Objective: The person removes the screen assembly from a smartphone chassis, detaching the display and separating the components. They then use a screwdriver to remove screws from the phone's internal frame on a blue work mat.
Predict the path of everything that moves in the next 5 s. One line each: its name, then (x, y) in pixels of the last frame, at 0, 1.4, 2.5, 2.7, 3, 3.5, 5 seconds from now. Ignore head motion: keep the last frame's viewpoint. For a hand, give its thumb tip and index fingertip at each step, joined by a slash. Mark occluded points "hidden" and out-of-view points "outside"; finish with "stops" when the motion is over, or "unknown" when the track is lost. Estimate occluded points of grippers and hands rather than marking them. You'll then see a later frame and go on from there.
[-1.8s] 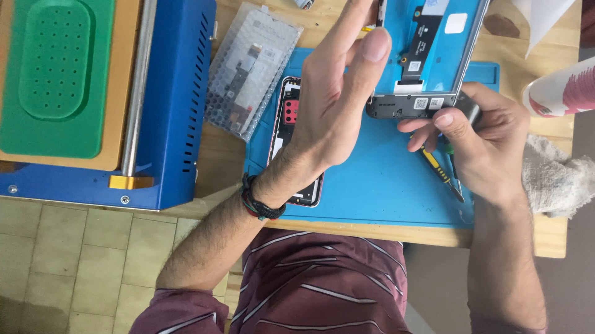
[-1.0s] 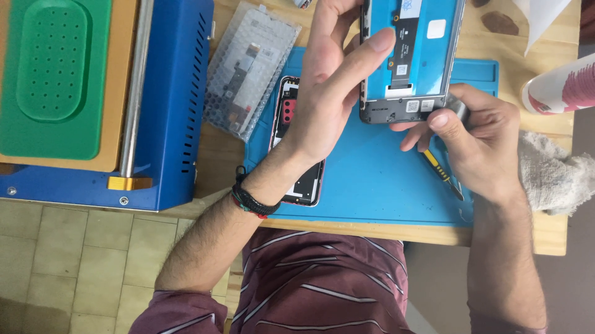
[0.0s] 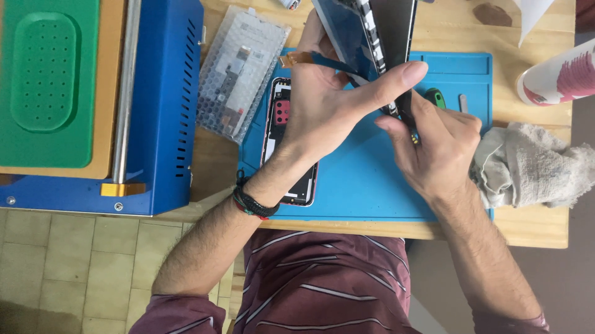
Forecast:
phone chassis with blue battery bay: (358, 39) (295, 86) (404, 68) (418, 68) (406, 74) (401, 75) (341, 75)
phone display panel with flex cable: (398, 37) (341, 75) (459, 62) (472, 71) (469, 67) (479, 70) (490, 99)
left hand: (416, 70)/(371, 40) (302, 63)/(346, 45) (418, 113)/(390, 113) (421, 124)/(402, 66) (425, 118)/(412, 74) (426, 121)/(400, 77) (411, 143)/(424, 37)
right hand: (382, 119)/(403, 91) (393, 101)/(400, 88) (415, 140)/(418, 89) (399, 148)/(405, 150) (401, 136)/(417, 130) (407, 138)/(434, 85) (456, 143)/(496, 76)

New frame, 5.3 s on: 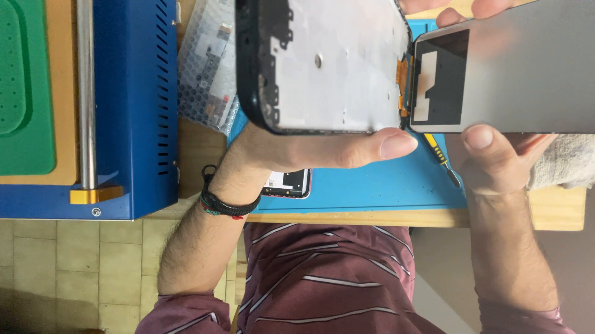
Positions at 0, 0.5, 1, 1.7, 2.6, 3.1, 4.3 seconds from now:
phone chassis with blue battery bay: (325, 60) (342, 53) (452, 39) (465, 40) (473, 35) (488, 27) (472, 28)
left hand: (418, 130)/(454, 13) (418, 131)/(429, 18) (442, 130)/outside (419, 57)/outside (405, 59)/(400, 86) (403, 57)/(419, 65) (392, 50)/(398, 81)
right hand: (476, 123)/(520, 40) (464, 117)/(506, 31) (437, 110)/(461, 39) (433, 85)/(442, 54) (435, 83)/(482, 27) (438, 67)/outside (434, 65)/outside

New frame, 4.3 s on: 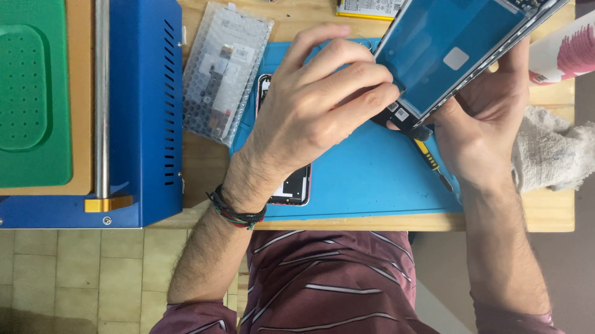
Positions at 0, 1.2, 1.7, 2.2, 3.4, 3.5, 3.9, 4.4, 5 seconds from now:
phone chassis with blue battery bay: (451, 45) (449, 24) (445, 14) (461, 3) (454, 21) (456, 18) (472, 11) (444, 23) (480, 27)
phone display panel with flex cable: hidden (531, 2) (513, 3) outside hidden hidden outside outside hidden
left hand: (380, 66)/(387, 92) (385, 76)/(383, 99) (375, 79)/(381, 100) (389, 97)/(404, 76) (386, 83)/(395, 102) (386, 88)/(401, 96) (380, 77)/(382, 102) (386, 80)/(379, 100) (393, 83)/(396, 99)
right hand: (421, 77)/(475, 16) (413, 87)/(451, 28) (409, 90)/(443, 36) (429, 85)/(450, 37) (413, 92)/(442, 33) (418, 92)/(444, 31) (426, 79)/(456, 27) (412, 87)/(440, 34) (403, 103)/(447, 46)

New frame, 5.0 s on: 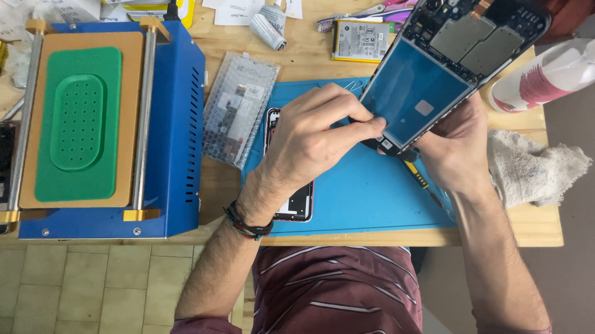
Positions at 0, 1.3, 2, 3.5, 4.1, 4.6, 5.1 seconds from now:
phone chassis with blue battery bay: (442, 70) (457, 61) (452, 67) (393, 98) (378, 132) (363, 156) (371, 173)
phone display panel with flex cable: hidden hidden hidden (460, 68) (478, 81) (489, 75) (488, 70)
left hand: (377, 112)/(381, 124) (374, 112)/(370, 121) (378, 116)/(372, 122) (394, 155)/(368, 65) (408, 168)/(381, 87) (410, 172)/(371, 98) (414, 173)/(375, 108)
right hand: (389, 128)/(422, 83) (409, 104)/(441, 73) (402, 110)/(424, 84) (383, 122)/(419, 88) (394, 122)/(405, 82) (401, 118)/(414, 85) (406, 110)/(413, 97)

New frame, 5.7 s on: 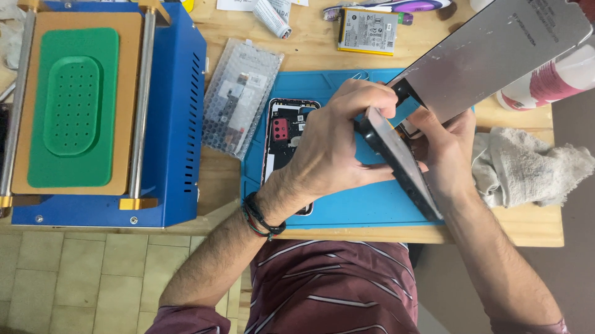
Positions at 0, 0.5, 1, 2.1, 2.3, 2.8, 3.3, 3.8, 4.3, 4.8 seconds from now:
phone chassis with blue battery bay: (400, 162) (444, 110) (435, 108) (431, 131) (424, 142) (411, 176) (384, 188) (375, 185) (378, 144) (392, 85)
phone display panel with flex cable: (483, 58) (468, 42) (440, 46) (429, 54) (425, 51) (430, 58) (452, 60) (459, 61) (440, 72) hidden
left hand: (418, 175)/(390, 112) (404, 142)/(408, 65) (386, 122)/(379, 104) (386, 124)/(372, 116) (381, 128)/(379, 119) (356, 131)/(363, 136) (384, 137)/(389, 153) (384, 135)/(380, 145) (376, 112)/(377, 118) (385, 113)/(377, 74)
right hand: (408, 114)/(438, 130) (421, 103)/(404, 80) (413, 106)/(401, 96) (405, 115)/(410, 76) (415, 113)/(417, 82) (419, 93)/(412, 73) (437, 84)/(444, 62) (448, 94)/(469, 46) (445, 92)/(451, 62) (421, 101)/(379, 95)

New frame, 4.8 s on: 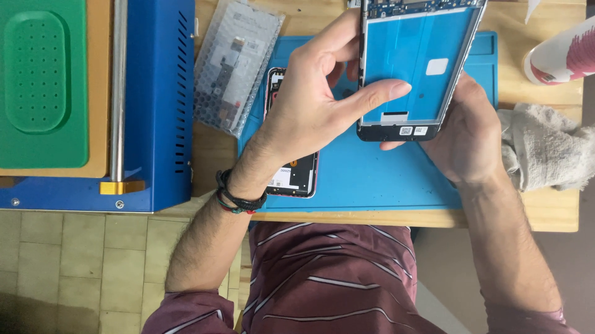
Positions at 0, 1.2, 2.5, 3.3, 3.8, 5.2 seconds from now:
phone chassis with blue battery bay: (414, 51) (402, 70) (386, 120) (373, 178) (373, 205) (385, 148)
left hand: (407, 84)/(399, 36) (404, 69)/outside (368, 127)/(398, 79) (381, 224)/(390, 148) (391, 233)/(384, 175) (390, 195)/(396, 124)
right hand: (447, 71)/(395, 63) (449, 71)/(405, 47) (522, 67)/(478, 73) (440, 117)/(449, 116) (393, 137)/(432, 132) unknown

